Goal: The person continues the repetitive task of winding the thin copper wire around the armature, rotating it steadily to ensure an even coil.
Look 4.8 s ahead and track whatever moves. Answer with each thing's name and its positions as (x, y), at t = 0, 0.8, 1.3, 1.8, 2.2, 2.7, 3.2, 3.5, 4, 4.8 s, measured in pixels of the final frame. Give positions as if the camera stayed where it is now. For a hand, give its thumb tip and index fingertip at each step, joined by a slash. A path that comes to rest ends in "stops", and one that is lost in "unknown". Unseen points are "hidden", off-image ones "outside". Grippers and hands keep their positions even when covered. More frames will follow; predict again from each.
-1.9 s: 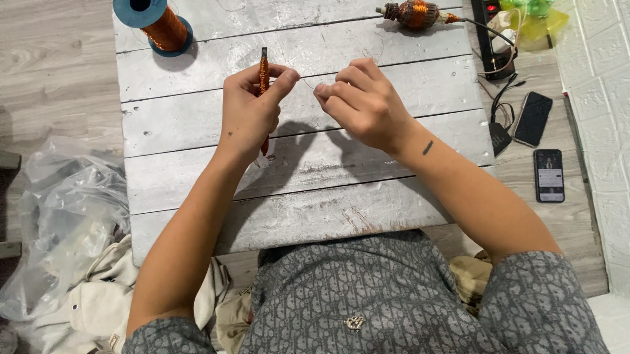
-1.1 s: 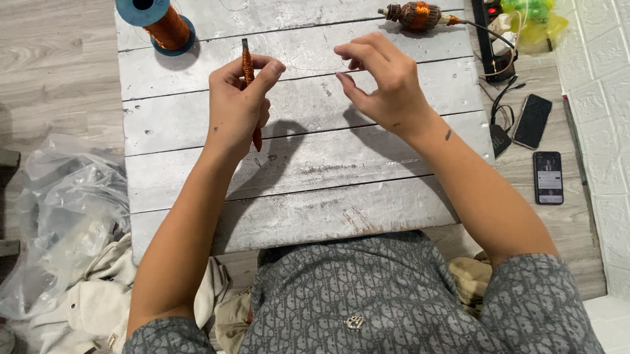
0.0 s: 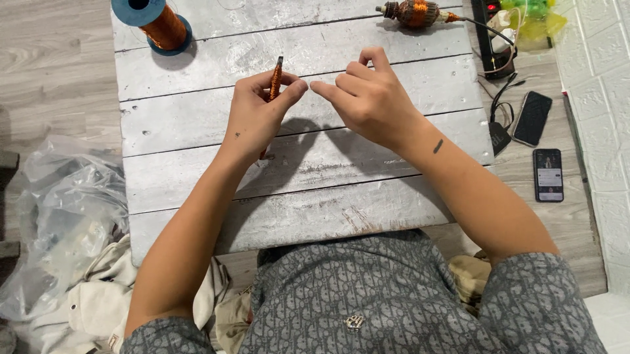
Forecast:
slim rod wound with copper wire: (274, 96) (298, 126) (278, 110) (293, 113) (283, 124) (292, 111) (296, 121) (296, 130) (293, 112) (281, 99)
left hand: (305, 82)/(303, 93) (321, 131)/(308, 127) (304, 100)/(291, 110) (316, 113)/(308, 111) (315, 121)/(306, 122) (309, 100)/(310, 113) (315, 109)/(317, 131) (317, 128)/(316, 136) (319, 98)/(314, 114) (306, 84)/(303, 97)
right hand: (331, 78)/(317, 85) (328, 90)/(333, 91) (322, 106)/(328, 109) (327, 101)/(328, 103) (321, 107)/(327, 106) (323, 107)/(329, 108) (328, 103)/(328, 105) (323, 107)/(326, 112) (324, 99)/(324, 99) (337, 75)/(326, 66)

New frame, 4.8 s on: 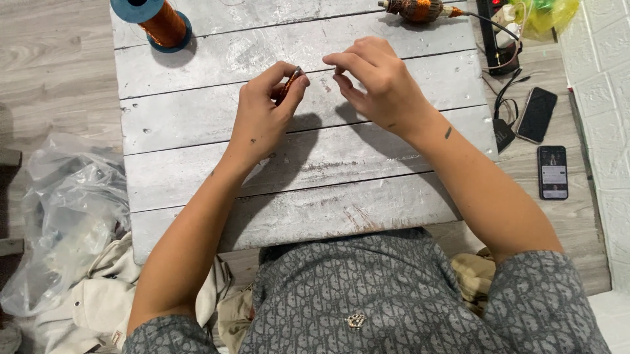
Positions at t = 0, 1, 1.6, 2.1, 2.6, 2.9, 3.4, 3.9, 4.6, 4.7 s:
slim rod wound with copper wire: (282, 93) (296, 104) (294, 105) (287, 103) (302, 116) (270, 95) (266, 91) (265, 90) (280, 108) (279, 107)
left hand: (306, 79)/(304, 92) (319, 94)/(311, 101) (319, 93)/(314, 101) (315, 91)/(306, 104) (331, 107)/(319, 121) (298, 80)/(292, 94) (294, 77)/(289, 90) (291, 76)/(288, 92) (308, 103)/(294, 99) (308, 102)/(290, 96)
right hand: (338, 69)/(327, 60) (323, 87)/(322, 67) (331, 89)/(328, 88) (329, 92)/(323, 66) (342, 55)/(332, 48) (358, 49)/(339, 52) (317, 88)/(307, 66) (327, 92)/(334, 102) (320, 107)/(319, 108) (318, 108)/(320, 110)

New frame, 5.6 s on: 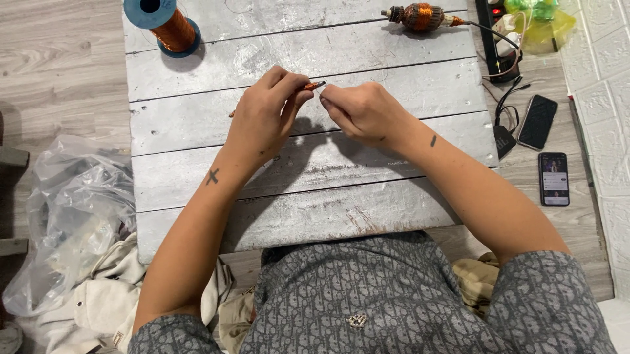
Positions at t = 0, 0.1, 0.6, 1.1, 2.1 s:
slim rod wound with copper wire: (283, 98) (288, 102) (293, 118) (285, 107) (294, 112)
left hand: (310, 87)/(310, 86) (317, 94)/(314, 93) (317, 124)/(318, 117) (310, 96)/(311, 97) (320, 112)/(318, 109)
right hand: (325, 100)/(326, 105) (328, 99)/(326, 104) (332, 94)/(328, 95) (330, 103)/(331, 103) (333, 91)/(333, 89)

